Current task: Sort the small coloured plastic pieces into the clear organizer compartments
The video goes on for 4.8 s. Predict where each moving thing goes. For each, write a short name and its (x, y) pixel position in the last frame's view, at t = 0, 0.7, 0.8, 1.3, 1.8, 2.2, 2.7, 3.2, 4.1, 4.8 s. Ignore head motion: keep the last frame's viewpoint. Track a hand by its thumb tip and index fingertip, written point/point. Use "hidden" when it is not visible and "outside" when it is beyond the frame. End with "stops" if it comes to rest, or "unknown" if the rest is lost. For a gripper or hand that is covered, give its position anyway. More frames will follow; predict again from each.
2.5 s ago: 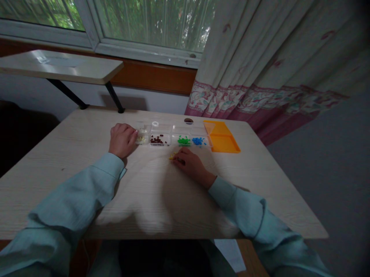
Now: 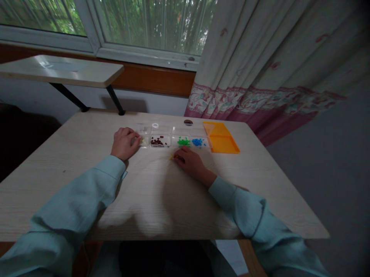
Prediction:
small pale yellow bead: hidden hidden hidden (172, 157) (168, 154) (138, 136) hidden hidden hidden hidden
left hand: (140, 138)/(139, 138) (157, 148)/(158, 146) (164, 152)/(166, 148) (172, 159)/(171, 155) (167, 157)/(167, 155) (137, 136)/(137, 135) (138, 137)/(138, 138) (172, 160)/(172, 153) (144, 137)/(144, 136) (163, 154)/(164, 150)
right hand: (175, 159)/(174, 158) (179, 153)/(178, 154) (179, 151)/(178, 153) (173, 155)/(173, 159) (176, 157)/(174, 160) (178, 158)/(176, 157) (177, 158)/(175, 158) (172, 156)/(172, 157) (170, 162)/(168, 162) (174, 153)/(174, 156)

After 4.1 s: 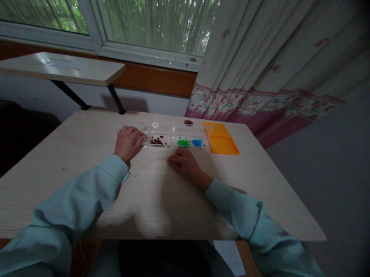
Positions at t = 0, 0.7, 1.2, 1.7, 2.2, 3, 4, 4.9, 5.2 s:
small pale yellow bead: hidden hidden (172, 157) (159, 145) (142, 137) hidden hidden hidden hidden
left hand: (144, 136)/(144, 135) (163, 154)/(163, 150) (171, 159)/(169, 155) (158, 146)/(157, 146) (141, 138)/(140, 137) (141, 138)/(139, 139) (158, 149)/(157, 149) (176, 157)/(174, 152) (170, 152)/(166, 152)
right hand: (169, 162)/(168, 162) (173, 154)/(173, 157) (173, 156)/(172, 161) (176, 156)/(171, 154) (175, 156)/(173, 155) (176, 156)/(176, 156) (177, 156)/(177, 156) (174, 153)/(174, 155) (180, 150)/(177, 150)

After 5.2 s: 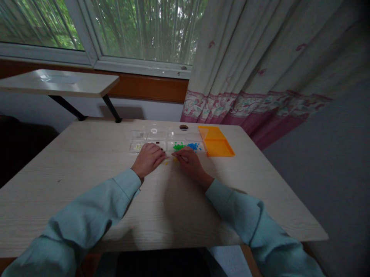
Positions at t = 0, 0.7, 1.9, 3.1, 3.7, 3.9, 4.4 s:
left hand: (166, 157)/(162, 157) (139, 145)/(138, 145) (168, 162)/(166, 161) (136, 143)/(135, 144) (142, 145)/(141, 147) (160, 157)/(162, 155) (168, 159)/(166, 159)
right hand: (177, 154)/(173, 155) (178, 158)/(176, 157) (168, 159)/(168, 161) (177, 159)/(175, 159) (178, 157)/(176, 158) (177, 155)/(176, 156) (173, 157)/(171, 158)

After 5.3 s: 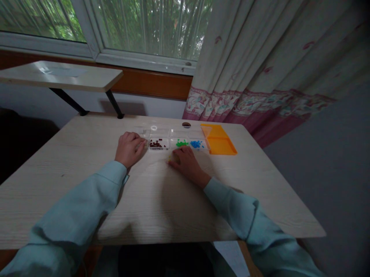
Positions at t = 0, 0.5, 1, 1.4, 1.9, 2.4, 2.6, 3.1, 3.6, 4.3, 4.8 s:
left hand: (145, 143)/(145, 142) (165, 159)/(169, 154) (174, 158)/(178, 151) (173, 159)/(179, 155) (172, 162)/(179, 156) (181, 163)/(181, 156) (181, 158)/(182, 157) (172, 154)/(175, 154) (173, 160)/(175, 155) (165, 161)/(168, 157) (172, 157)/(175, 155)
right hand: (169, 162)/(172, 154) (177, 160)/(174, 154) (179, 159)/(175, 157) (190, 159)/(187, 159) (186, 158)/(182, 158) (189, 155)/(185, 153) (188, 156)/(184, 154) (183, 161)/(179, 158) (182, 158)/(179, 157) (177, 160)/(176, 155) (183, 155)/(179, 155)

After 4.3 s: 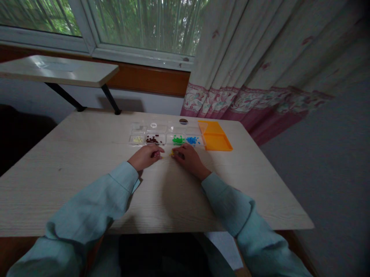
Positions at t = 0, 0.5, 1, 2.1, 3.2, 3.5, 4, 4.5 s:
left hand: (162, 156)/(165, 153) (168, 152)/(172, 150) (165, 153)/(166, 153) (163, 145)/(165, 145) (169, 156)/(169, 154) (171, 155)/(171, 154) (165, 150)/(167, 149) (167, 156)/(170, 152)
right hand: (174, 156)/(172, 151) (180, 151)/(176, 151) (178, 155)/(175, 154) (173, 157)/(172, 154) (182, 150)/(180, 148) (181, 150)/(181, 151) (179, 151)/(181, 151) (182, 152)/(178, 151)

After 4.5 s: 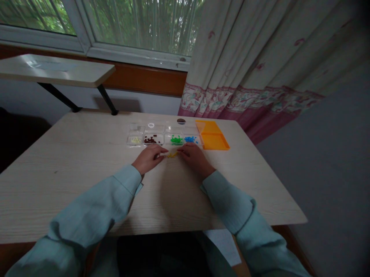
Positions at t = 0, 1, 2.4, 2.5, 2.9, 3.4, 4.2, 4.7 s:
small yellow plastic pieces: hidden hidden hidden hidden (171, 154) (178, 147) (208, 141) hidden
left hand: (165, 156)/(168, 152) (171, 156)/(173, 153) (166, 151)/(168, 152) (165, 150)/(168, 150) (163, 149)/(167, 149) (163, 161)/(160, 159) (170, 155)/(167, 157) (167, 149)/(165, 155)
right hand: (180, 152)/(177, 151) (182, 150)/(182, 151) (173, 157)/(171, 153) (172, 157)/(169, 154) (171, 156)/(170, 155) (181, 147)/(179, 148) (209, 139)/(207, 141) (191, 142)/(188, 142)

